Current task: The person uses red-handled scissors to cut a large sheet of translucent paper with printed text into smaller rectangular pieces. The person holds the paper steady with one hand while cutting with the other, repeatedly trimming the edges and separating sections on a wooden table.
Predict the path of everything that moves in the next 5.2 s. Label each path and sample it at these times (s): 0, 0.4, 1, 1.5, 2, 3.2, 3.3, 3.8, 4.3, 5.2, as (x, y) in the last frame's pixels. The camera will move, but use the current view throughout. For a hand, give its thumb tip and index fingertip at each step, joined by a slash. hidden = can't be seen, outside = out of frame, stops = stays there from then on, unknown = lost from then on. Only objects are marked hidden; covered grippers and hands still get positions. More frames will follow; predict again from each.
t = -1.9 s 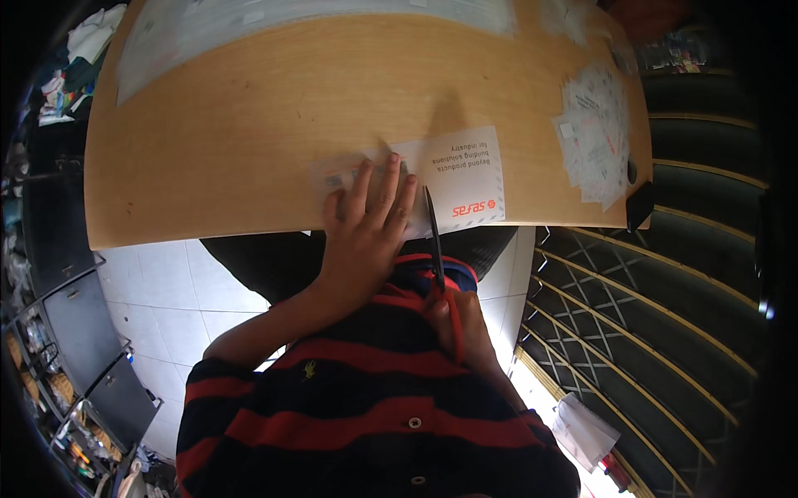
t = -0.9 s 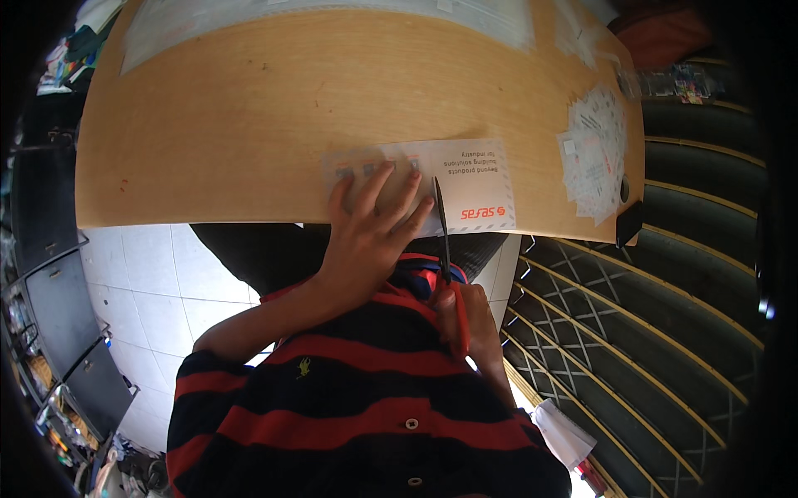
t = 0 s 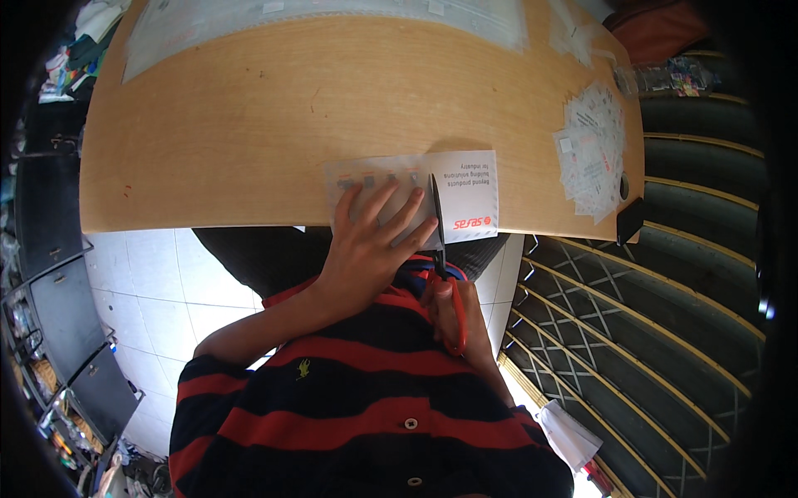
red-handled scissors: (445, 266) (443, 260) (421, 235) (406, 236) (507, 243) (519, 262) (513, 257) (499, 256) (488, 241) (482, 241)
small translucent piece with red logo and text: (468, 195) (468, 201) (447, 187) (431, 178) (437, 197) hidden hidden hidden hidden hidden
small translucent piece with printed icons: (379, 202) (378, 205) (361, 195) (331, 176) (403, 163) hidden hidden hidden hidden hidden
long translucent printed sheet: (322, 6) (322, 6) (322, 6) (322, 6) (322, 6) (322, 6) (322, 6) (322, 6) outside outside
left hand: (406, 248)/(429, 224) (403, 254)/(428, 232) (381, 243)/(406, 218) (355, 215)/(370, 182) (394, 226)/(428, 195) (397, 13)/outside (405, 31)/outside (397, 2)/outside outside outside
right hand: (445, 274)/(428, 309) (445, 265)/(426, 303) (415, 239)/(414, 286) (397, 257)/(399, 266) (507, 261)/(478, 284) (532, 282)/(481, 289) (525, 277)/(475, 286) (509, 272)/(465, 288) (494, 253)/(457, 274) (487, 252)/(452, 274)

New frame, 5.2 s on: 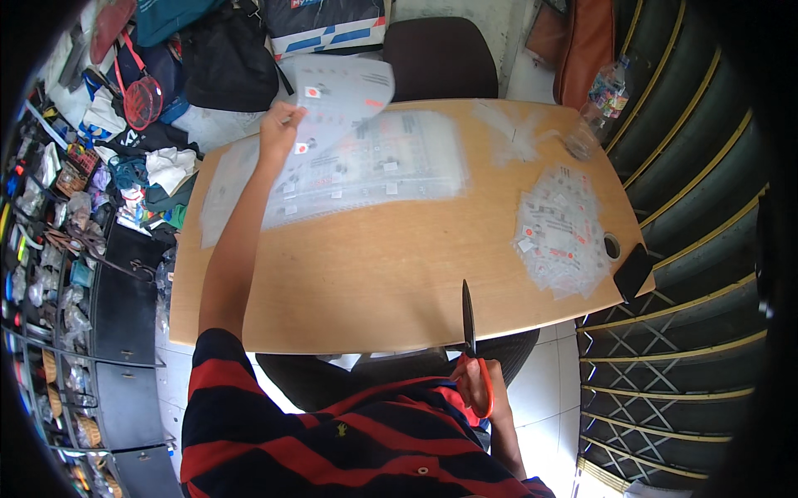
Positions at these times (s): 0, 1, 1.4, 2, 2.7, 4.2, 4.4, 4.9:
red-handled scissors: (471, 351) (456, 360) (457, 359) (455, 360) (458, 362) (481, 345) (513, 334) (530, 356)
long translucent printed sheet: (327, 124) (332, 165) (334, 160) (285, 107) (309, 145) (298, 158) (349, 280) (396, 297)
long translucent printed sheet: hidden hidden hidden (286, 110) (310, 147) (298, 162) (351, 282) (392, 299)
left hand: (307, 115)/(302, 114) (405, 174)/(397, 167) (407, 168)/(400, 160) (264, 76)/(261, 74) (281, 91)/(286, 75) (297, 262)/(298, 255) (402, 357)/(415, 342) (466, 373)/(481, 345)
right hand: (471, 358)/(456, 384) (452, 366)/(445, 387) (450, 368)/(446, 387) (447, 368)/(444, 386) (450, 368)/(447, 389) (480, 354)/(456, 379) (515, 343)/(475, 364) (500, 362)/(493, 367)

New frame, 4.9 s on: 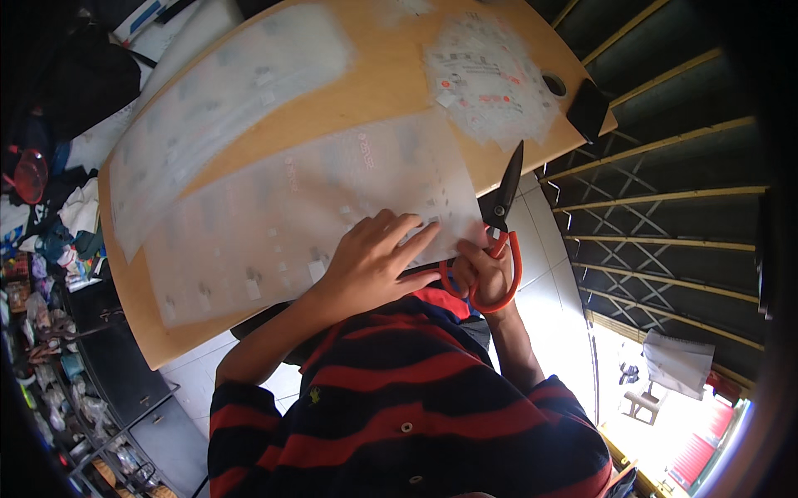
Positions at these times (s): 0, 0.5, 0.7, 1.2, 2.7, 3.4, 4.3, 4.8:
red-handled scissors: (496, 227) (485, 218) (482, 219) (492, 225) (480, 209) (451, 216) (454, 269) (449, 285)
long translucent printed sheet: (305, 214) (314, 209) (292, 219) (90, 188) (205, 120) (199, 138) stops
long translucent printed sheet: (308, 217) (313, 213) (292, 223) (287, 222) (286, 233) (281, 263) (254, 224) (264, 231)
left hand: (427, 269)/(430, 232) (440, 255)/(444, 228) (391, 218)/(389, 208) unknown
right hand: (463, 243)/(457, 251) (444, 246)/(440, 250) (445, 252)/(443, 257) (468, 244)/(470, 248) (456, 233)/(455, 232) (429, 246)/(436, 256) (449, 292)/(444, 292) (443, 315)/(450, 310)

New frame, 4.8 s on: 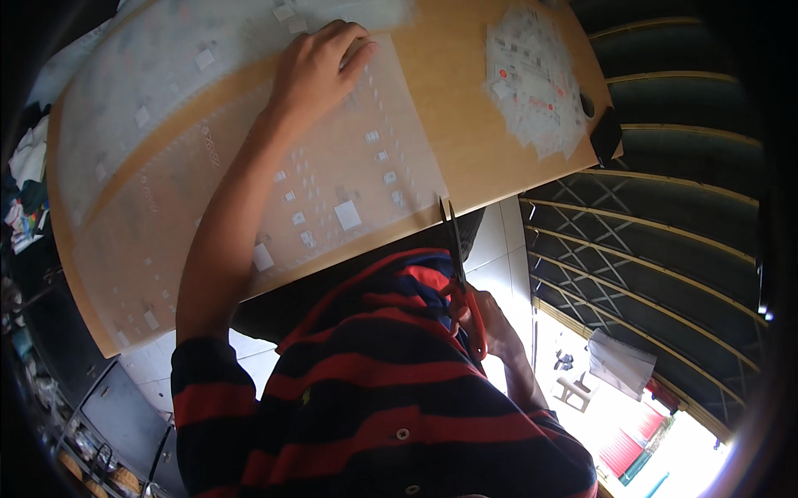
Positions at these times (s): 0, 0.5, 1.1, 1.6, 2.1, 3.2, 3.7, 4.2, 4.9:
red-handled scissors: (459, 276) (456, 280) (451, 262) (452, 260) (447, 248) (443, 228) (442, 224) (441, 216) (446, 202)
right hand: (461, 312)/(449, 299) (455, 320)/(450, 307) (459, 299)/(446, 292) (457, 290)/(449, 299) (452, 275)/(444, 282) (448, 251)/(436, 263) (445, 246)/(439, 267) (447, 231)/(440, 256) (443, 215)/(440, 241)

